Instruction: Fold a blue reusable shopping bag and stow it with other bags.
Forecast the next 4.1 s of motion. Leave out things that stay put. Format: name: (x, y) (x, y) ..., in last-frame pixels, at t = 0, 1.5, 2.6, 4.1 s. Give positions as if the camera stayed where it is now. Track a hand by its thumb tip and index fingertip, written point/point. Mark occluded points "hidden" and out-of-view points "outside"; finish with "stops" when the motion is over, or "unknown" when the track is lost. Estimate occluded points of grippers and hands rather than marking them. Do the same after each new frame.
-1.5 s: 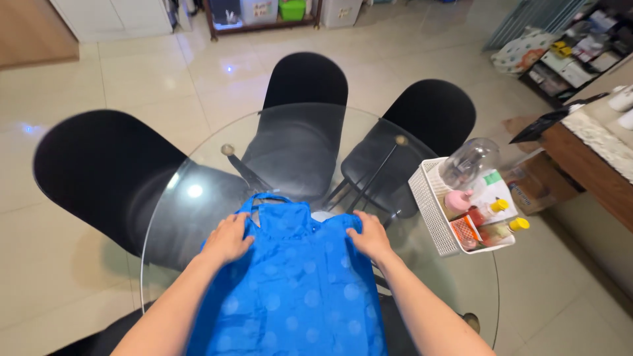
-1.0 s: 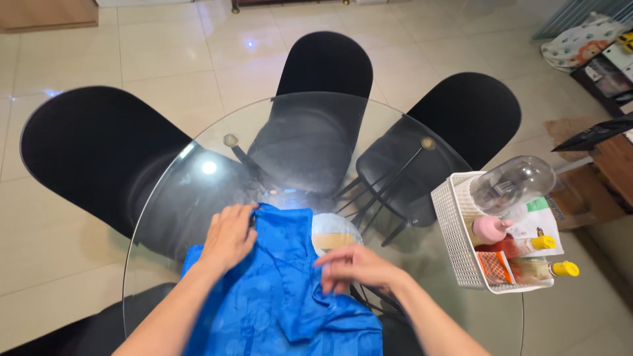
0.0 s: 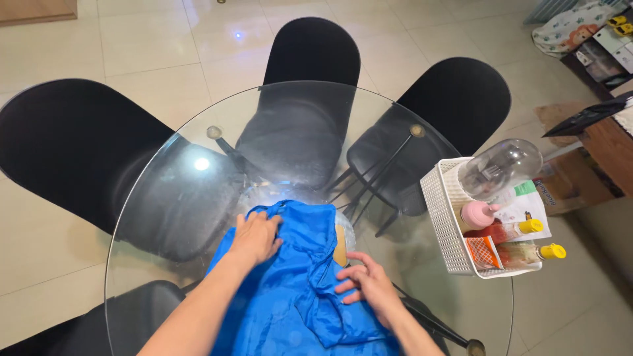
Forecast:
blue polka-dot shopping bag: (295, 292) (266, 297) (203, 310) (278, 274)
white tissue: hidden (328, 278) (287, 299) (422, 231)
left hand: (280, 240)/(282, 220) (249, 235)/(245, 226) (203, 243)/(197, 241) (206, 255)/(176, 237)
right hand: (348, 273)/(343, 253) (328, 290)/(322, 264) (299, 307)/(288, 291) (357, 258)/(357, 234)

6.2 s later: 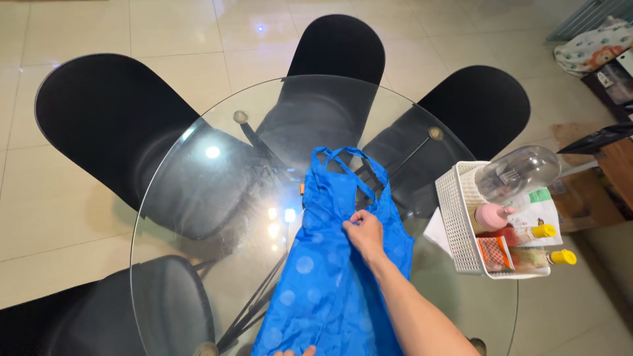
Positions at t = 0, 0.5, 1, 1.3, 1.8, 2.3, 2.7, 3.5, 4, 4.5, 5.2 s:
blue polka-dot shopping bag: (334, 275) (333, 272) (338, 267) (340, 262) (337, 264) (337, 264) (329, 244) (291, 235) (285, 240) (287, 233) (291, 246)
right hand: (346, 223)/(352, 224) (318, 204)/(328, 197) (335, 180)/(335, 182) (344, 172)/(343, 169) (361, 177)/(373, 162) (399, 227)/(420, 211) (404, 221)/(419, 208) (346, 200)/(336, 178) (348, 227)/(351, 224) (344, 204)/(349, 204) (312, 244)/(313, 218)

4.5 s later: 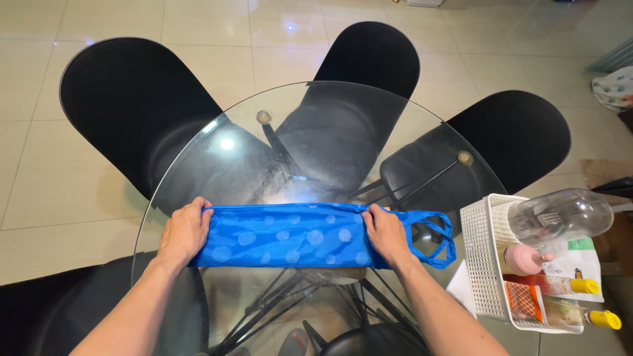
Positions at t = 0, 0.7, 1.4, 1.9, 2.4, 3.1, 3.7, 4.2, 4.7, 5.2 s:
blue polka-dot shopping bag: (302, 235) (305, 250) (311, 265) (291, 267) (290, 264) (291, 260) (296, 262) (293, 259) (299, 261) (303, 264)
left hand: (211, 212)/(208, 208) (254, 234)/(260, 216) (312, 254)/(315, 232) (358, 274)/(367, 237) (320, 230)/(328, 221) (295, 251)/(295, 232) (301, 243)/(300, 249) (252, 250)/(263, 236) (296, 292)/(297, 267) (224, 270)/(215, 238)
right hand: (363, 215)/(367, 216) (326, 251)/(331, 225) (331, 251)/(339, 224) (440, 262)/(439, 225) (329, 268)/(326, 234) (417, 258)/(420, 249) (348, 261)/(350, 243) (400, 256)/(408, 257) (378, 283)/(373, 262) (354, 276)/(364, 253)

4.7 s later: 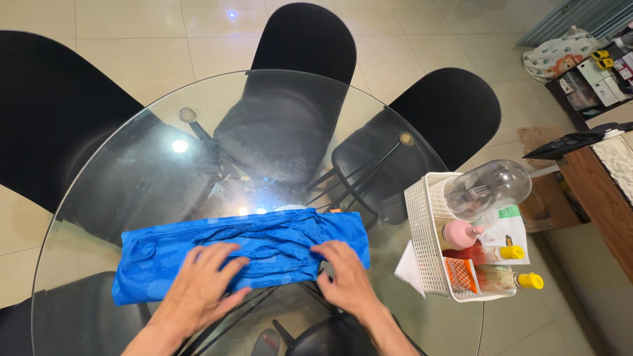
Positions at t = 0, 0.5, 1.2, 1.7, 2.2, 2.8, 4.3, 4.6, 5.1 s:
blue polka-dot shopping bag: (245, 254) (251, 256) (247, 263) (250, 268) (254, 261) (260, 257) (301, 248) (295, 212) (297, 201)
left hand: (243, 286)/(241, 260) (164, 272)/(152, 239) (144, 255)/(141, 248) (146, 296)/(133, 285) (153, 275)/(144, 269) (159, 254)/(130, 231) (228, 235)/(228, 207) (254, 268)/(251, 259) (279, 231)/(274, 232)
right hand: (330, 267)/(323, 247) (306, 262)/(315, 239) (321, 227)/(320, 221) (327, 265)/(332, 259) (324, 248)/(325, 230) (320, 241)/(325, 224) (265, 260)/(269, 244) (286, 240)/(283, 225) (314, 239)/(320, 228)

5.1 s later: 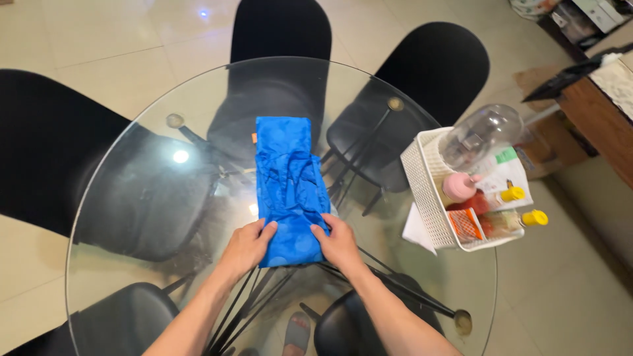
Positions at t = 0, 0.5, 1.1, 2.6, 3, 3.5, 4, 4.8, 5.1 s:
blue polka-dot shopping bag: (289, 193) (293, 196) (298, 207) (291, 215) (295, 214) (289, 221) (290, 212) (289, 219) (299, 234)
left hand: (275, 225)/(272, 227) (270, 246)/(277, 230) (276, 275)/(284, 255) (273, 282)/(271, 257) (271, 262)/(269, 260) (262, 264)/(266, 244) (269, 240)/(265, 245) (278, 243)/(267, 221) (261, 268)/(277, 243)
right hand: (312, 227)/(317, 215) (332, 242)/(320, 229) (339, 272)/(318, 245) (316, 242)/(316, 234) (332, 268)/(314, 253) (319, 253)/(320, 233) (317, 246)/(318, 234) (317, 226)/(327, 220) (321, 253)/(315, 244)

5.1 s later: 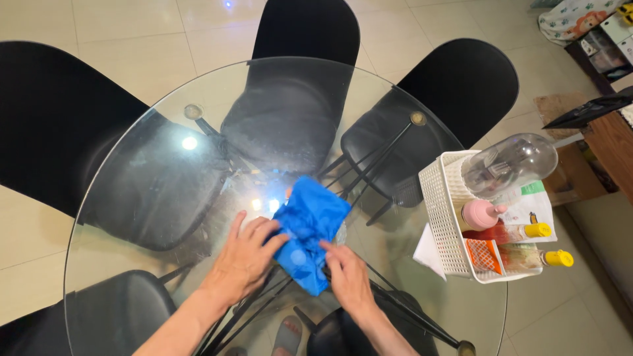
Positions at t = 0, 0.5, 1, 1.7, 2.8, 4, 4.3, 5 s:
blue polka-dot shopping bag: (310, 232) (307, 224) (296, 205) (284, 208) (266, 206) (258, 217) (255, 218) (253, 220)
left hand: (270, 262)/(288, 238) (264, 266)/(269, 248) (223, 241)/(218, 218) (191, 218)/(183, 184) (168, 200)/(167, 206) (157, 212)/(153, 211) (150, 238)/(146, 236) (141, 241)/(127, 232)
right hand: (330, 254)/(324, 244) (347, 226)/(341, 205) (355, 221)/(361, 199) (345, 235)/(344, 213) (336, 217)/(331, 210) (329, 229)/(333, 233) (329, 222)/(333, 219) (337, 235)/(346, 216)

